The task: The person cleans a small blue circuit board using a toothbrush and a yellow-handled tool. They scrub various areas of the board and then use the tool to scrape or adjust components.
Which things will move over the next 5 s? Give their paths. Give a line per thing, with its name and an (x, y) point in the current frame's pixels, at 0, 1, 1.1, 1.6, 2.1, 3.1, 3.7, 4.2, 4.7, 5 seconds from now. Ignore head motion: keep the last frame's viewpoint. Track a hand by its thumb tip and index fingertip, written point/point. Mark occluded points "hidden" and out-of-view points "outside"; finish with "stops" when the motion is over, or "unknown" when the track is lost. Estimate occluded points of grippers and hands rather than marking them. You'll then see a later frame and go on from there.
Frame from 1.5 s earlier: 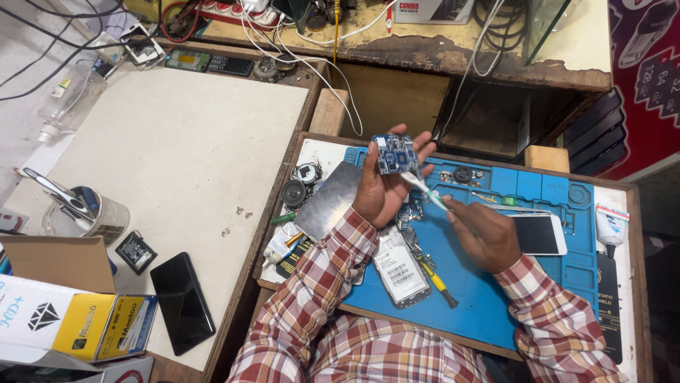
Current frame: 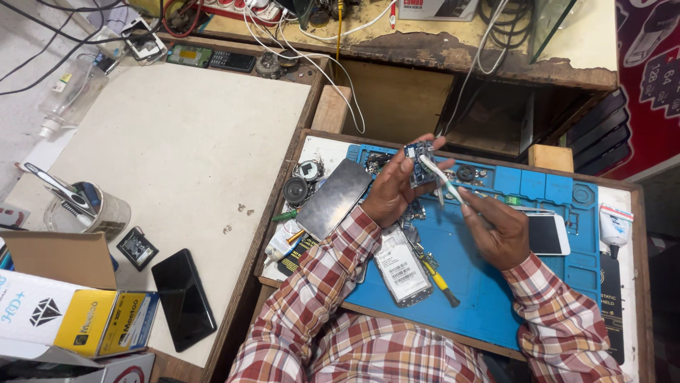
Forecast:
small blue circuit board: (421, 164) (344, 137) (350, 140) (364, 146) (422, 173) (431, 180) (432, 178) (434, 178) (437, 173) (437, 183)
green and white toothbrush: (453, 189) (427, 234) (424, 243) (435, 258) stops
yellow-handled screwdriver: (438, 281) (438, 281) (438, 281) (456, 290) (529, 223) (494, 233) (493, 233) (497, 231) (485, 234) (482, 231)
left hand: (407, 157)/(428, 135) (307, 138)/(352, 128) (313, 140)/(359, 129) (332, 141)/(378, 126) (393, 150)/(445, 151) (404, 154)/(454, 165) (404, 156)/(450, 160) (431, 203)/(444, 145) (416, 177)/(447, 150) (405, 161)/(451, 151)
right hand: (464, 210)/(462, 189) (444, 223)/(450, 220) (431, 271)/(439, 257) (448, 286)/(428, 285) (524, 232)/(514, 221) (475, 224)/(476, 212) (475, 223)/(476, 211) (480, 221)/(481, 207) (474, 227)/(476, 213) (473, 227)/(475, 213)

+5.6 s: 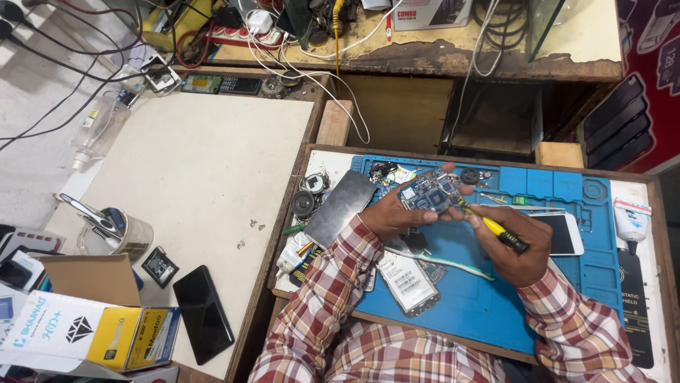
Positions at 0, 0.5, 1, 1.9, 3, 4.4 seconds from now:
small blue circuit board: (430, 193) (426, 186) (425, 186) (423, 187) (410, 170) (421, 180)
yellow-handled screwdriver: (490, 223) (487, 226) (482, 227) (486, 224) (479, 229) (477, 233)
left hand: (435, 216)/(453, 165) (393, 169)/(455, 175) (389, 166)/(456, 173) (388, 163)/(451, 169) (380, 170)/(426, 147) (383, 168)/(448, 163)
right hand: (475, 223)/(474, 206) (474, 226)/(471, 212) (468, 227)/(467, 211) (472, 223)/(472, 208) (467, 229)/(467, 211) (464, 231)/(461, 214)

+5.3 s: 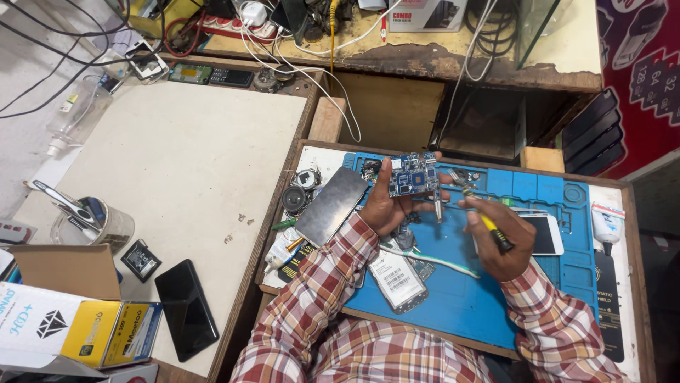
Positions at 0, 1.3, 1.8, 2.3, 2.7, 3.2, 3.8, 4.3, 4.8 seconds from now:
small blue circuit board: (413, 174) (409, 175) (416, 179) (416, 179) (418, 183) (429, 172) (429, 173) (432, 178) (432, 179)
yellow-handled screwdriver: (486, 220) (469, 220) (468, 222) (470, 220) (469, 223) (478, 217) stops
left hand: (382, 159)/(436, 156) (368, 159)/(420, 141) (378, 163)/(430, 146) (377, 168)/(430, 147) (378, 170)/(432, 150) (407, 162)/(419, 166) (408, 162)/(417, 170) (414, 168)/(420, 173) (412, 169)/(420, 176)
right hand: (473, 217)/(470, 200) (444, 227)/(450, 211) (444, 230)/(452, 221) (445, 229)/(452, 221) (451, 225)/(446, 227) (457, 217)/(456, 218) stops

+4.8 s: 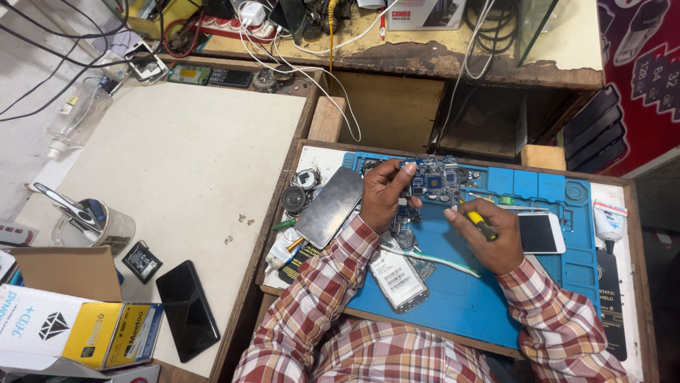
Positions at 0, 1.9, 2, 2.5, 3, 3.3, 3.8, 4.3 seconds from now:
small blue circuit board: (430, 177) (458, 168) (458, 164) (450, 164) (445, 165) (440, 168) (436, 173) (435, 172)
yellow-handled screwdriver: (474, 216) (504, 211) (502, 207) (492, 206) (487, 208) (483, 212) stops
right hand: (451, 216)/(454, 221) (483, 202)/(480, 210) (482, 200)/(479, 209) (474, 199)/(467, 206) (467, 201)/(466, 206) (461, 206)/(462, 211) (458, 211)/(459, 215) (457, 211)/(459, 217)

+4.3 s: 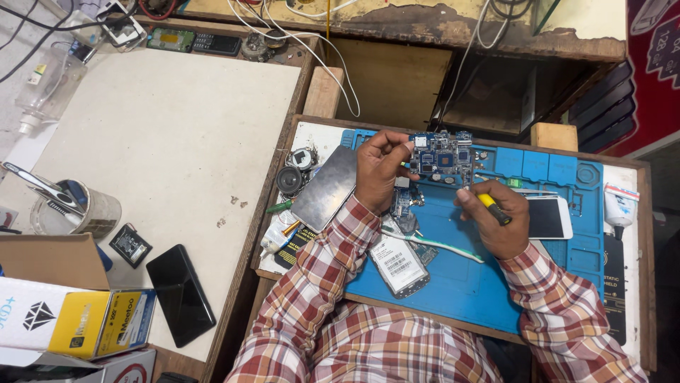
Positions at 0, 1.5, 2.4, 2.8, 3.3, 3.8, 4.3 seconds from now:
small blue circuit board: (441, 154) (443, 159) (444, 157) (444, 163) (424, 156) (436, 159) (430, 156)
yellow-handled screwdriver: (484, 199) (485, 200) (486, 198) (485, 198) (503, 200) (494, 204) (493, 206)
left hand: (409, 145)/(411, 143) (413, 147)/(414, 145) (415, 147)/(414, 145) (424, 163)/(429, 157) (398, 152)/(425, 137) (407, 137)/(450, 136) (396, 130)/(446, 134)
right hand: (462, 195)/(463, 202) (461, 196)/(464, 201) (464, 193)/(464, 200) (467, 192)/(461, 201) (486, 190)/(472, 183) (481, 203)/(485, 185) (480, 201)/(481, 187)

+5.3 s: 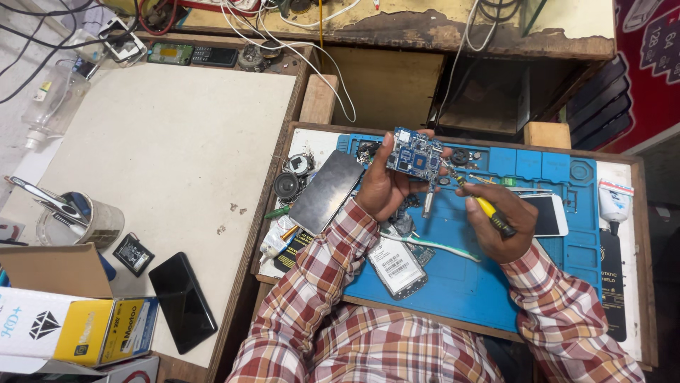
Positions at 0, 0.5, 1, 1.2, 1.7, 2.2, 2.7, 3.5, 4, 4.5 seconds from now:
small blue circuit board: (415, 155) (437, 170) (435, 166) (432, 165) (440, 170) (434, 170) (438, 172) (438, 171) (437, 171) (429, 166)
yellow-handled screwdriver: (482, 203) (473, 214) (471, 217) (471, 218) (468, 210) (472, 208) (467, 211) stops
left hand: (386, 133)/(431, 131) (425, 154)/(450, 146) (422, 154)/(447, 144) (407, 144)/(445, 140) (413, 147)/(455, 150) (411, 146)/(450, 148) (415, 149)/(451, 151) (415, 149)/(452, 149) (415, 150)/(451, 150) (403, 144)/(446, 145)
right hand: (471, 202)/(468, 186) (460, 215)/(458, 194) (457, 216)/(453, 196) (457, 217)/(454, 195) (456, 213)/(453, 188) (459, 209)/(455, 185) (455, 211)/(451, 188) stops

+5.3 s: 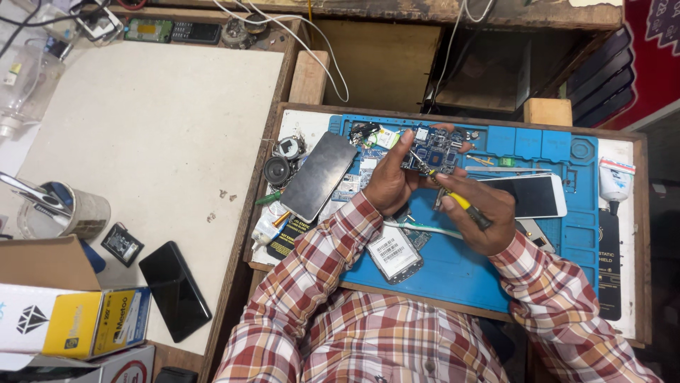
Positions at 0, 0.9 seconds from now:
small blue circuit board: (432, 151) (409, 138)
yellow-handled screwdriver: (458, 199) (486, 181)
left hand: (405, 128)/(450, 127) (376, 116)/(427, 111)
right hand: (448, 201)/(442, 177) (474, 177)/(469, 157)

